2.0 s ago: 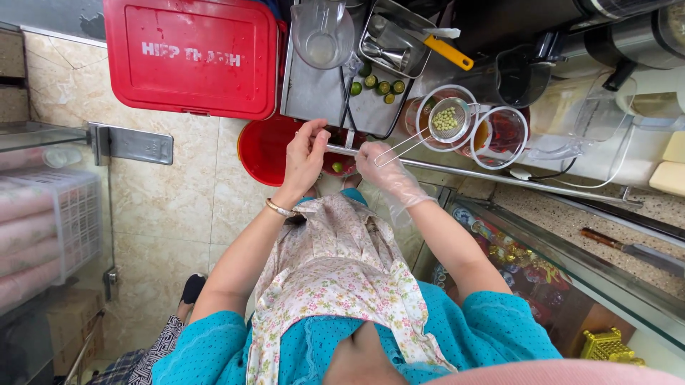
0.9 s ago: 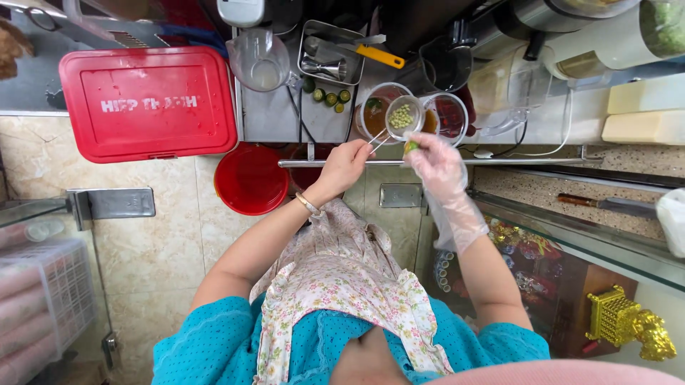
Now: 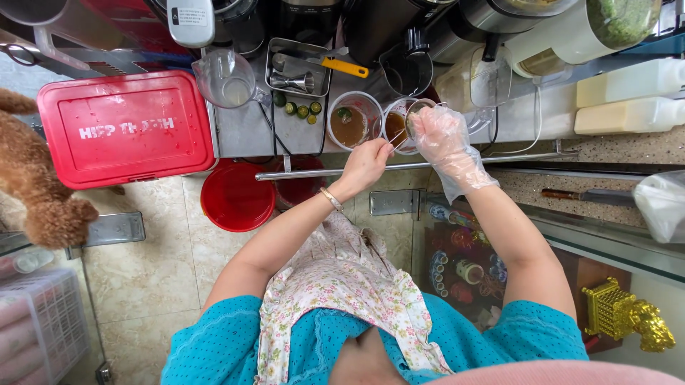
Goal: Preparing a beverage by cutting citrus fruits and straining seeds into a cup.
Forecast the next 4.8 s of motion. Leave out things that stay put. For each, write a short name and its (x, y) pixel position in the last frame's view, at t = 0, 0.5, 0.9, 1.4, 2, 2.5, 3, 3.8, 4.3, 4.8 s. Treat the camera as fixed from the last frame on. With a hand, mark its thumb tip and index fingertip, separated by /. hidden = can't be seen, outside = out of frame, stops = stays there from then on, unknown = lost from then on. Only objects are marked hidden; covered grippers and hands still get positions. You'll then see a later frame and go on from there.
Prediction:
small metal mesh strainer: (422, 118) (414, 117) (415, 119) (406, 117) (412, 113) (414, 117) stops
green citrus half: (303, 111) (303, 111) (303, 111) (303, 111) (303, 111) (293, 128) (426, 154) (406, 127) (413, 122) (403, 127)
right hand: (414, 117)/(423, 120) (420, 125)/(420, 115) (418, 127)/(426, 127) (421, 140)/(429, 140) (296, 149)/(293, 124) (297, 134)/(297, 120) (421, 158)/(419, 144) (409, 132)/(405, 117) (415, 125)/(418, 117) (412, 131)/(401, 121)

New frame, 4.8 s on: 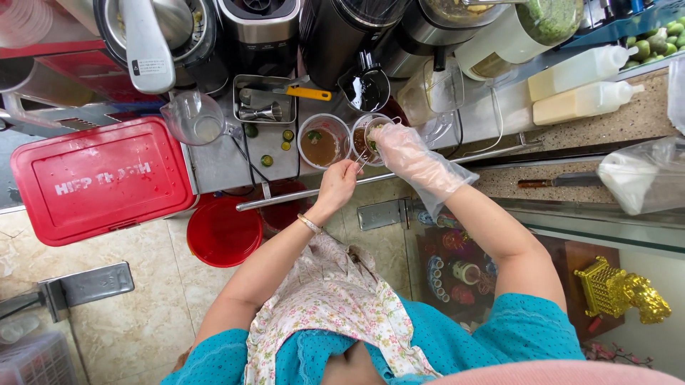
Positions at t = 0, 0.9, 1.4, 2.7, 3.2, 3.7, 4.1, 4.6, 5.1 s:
green citrus half: (371, 142) hidden hidden hidden (311, 209) hidden hidden hidden hidden
green citrus half: (267, 160) (267, 160) (267, 160) (267, 160) (267, 160) (264, 160) (356, 193) (386, 140) (381, 134)
right hand: (381, 145)/(370, 137) (386, 138)/(388, 134) (380, 133)/(389, 138) (378, 137)/(390, 144) (315, 208)/(319, 211) (266, 164)/(259, 154) (359, 189)/(352, 179) (386, 146)/(387, 131) (378, 138)/(392, 141)

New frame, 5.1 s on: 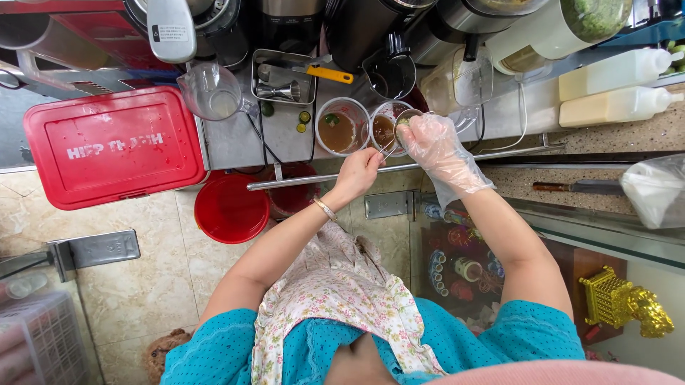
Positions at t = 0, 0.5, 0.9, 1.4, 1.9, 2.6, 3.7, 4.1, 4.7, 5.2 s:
green citrus half: (404, 123) (407, 126) (402, 125) (397, 124) (395, 135) hidden hidden hidden hidden hidden
green citrus half: (304, 117) (304, 117) (304, 117) (304, 117) (304, 117) (304, 117) (304, 117) (293, 122) (401, 173) (395, 136)
right hand: (400, 127)/(415, 132) (409, 130)/(404, 120) (404, 130)/(415, 131) (396, 126)/(400, 125) (402, 138)/(393, 127) (405, 131)/(415, 131) (291, 137)/(292, 109) (287, 128)/(290, 109) (398, 180)/(398, 163) (399, 143)/(395, 126)

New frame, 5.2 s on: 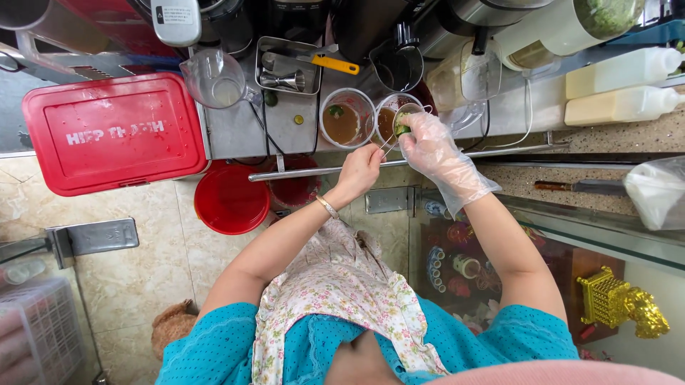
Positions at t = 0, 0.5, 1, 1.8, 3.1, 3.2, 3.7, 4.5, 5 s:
right hand: (405, 136)/(402, 118) (405, 137)/(399, 120) (407, 138)/(396, 125) (413, 136)/(398, 133) (409, 122)/(411, 120) (410, 124)/(409, 118) (408, 126)/(416, 122) (408, 133)/(413, 128) (411, 129)/(421, 130)

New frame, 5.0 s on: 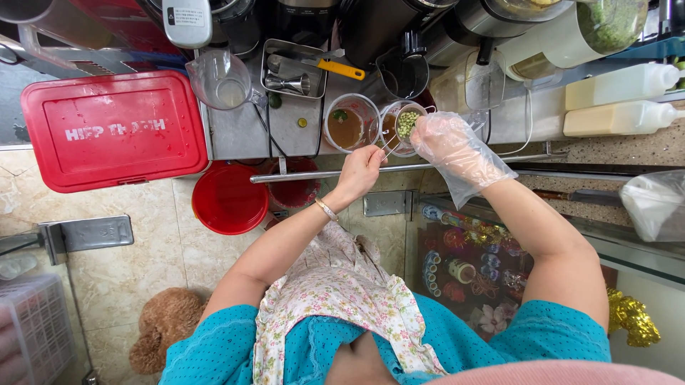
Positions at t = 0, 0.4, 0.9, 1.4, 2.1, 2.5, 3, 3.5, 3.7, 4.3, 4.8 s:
small metal mesh strainer: (410, 123) (409, 125) (409, 127) (404, 114) (413, 123) (418, 132) (421, 134) (419, 133) (419, 131) (422, 129) (416, 124)
green citrus half: (274, 101) (274, 101) (274, 101) (327, 130) (403, 171) (421, 134) (418, 129) (415, 127) (415, 130) (415, 140) (409, 140)
left hand: (382, 151)/(382, 162) (379, 152)/(380, 162) (378, 152)/(378, 160) (371, 141)/(373, 151) (379, 146)/(379, 154) (387, 156)/(386, 165) (389, 158)/(388, 167) (389, 158)/(388, 167) (388, 156)/(388, 165) (391, 155)/(390, 164) (386, 152)/(386, 162)
right hand: (415, 134)/(425, 136) (420, 155)/(429, 158) (318, 188)/(319, 177) (280, 109)/(284, 102) (400, 176)/(398, 161) (419, 142)/(423, 126) (416, 135)/(428, 132) (414, 131)/(420, 129) (411, 134)/(414, 126) (427, 141)/(411, 135) (417, 146)/(406, 137)

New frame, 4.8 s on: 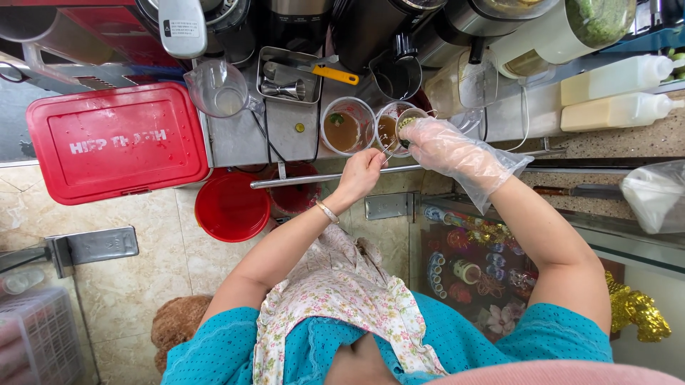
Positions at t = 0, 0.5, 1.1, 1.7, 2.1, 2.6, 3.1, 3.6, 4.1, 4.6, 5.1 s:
small metal mesh strainer: (411, 126) (407, 125) (412, 126) (411, 128) (406, 123) (404, 137) (400, 136) (398, 139) (326, 194) (274, 194) (242, 187)
green citrus half: (405, 142) (412, 130) hidden hidden hidden (419, 154) (412, 152) (409, 152) (328, 193) hidden hidden
left hand: (383, 155)/(383, 164) (379, 154)/(380, 164) (381, 157)/(382, 166) (382, 158)/(384, 167) (377, 155)/(379, 164) (374, 160)/(374, 168) (370, 158)/(370, 165) (368, 162)/(368, 170) (304, 233)/(308, 235) (282, 232)/(282, 229) (216, 261)/(201, 255)
right hand: (413, 148)/(402, 139) (416, 135)/(413, 122) (408, 143)/(415, 138) (412, 124)/(422, 135) (411, 131)/(421, 141) (430, 139)/(418, 150) (423, 138)/(413, 149) (421, 136)/(412, 151) (335, 213)/(340, 208) (283, 205)/(280, 201) (253, 179)/(250, 179)

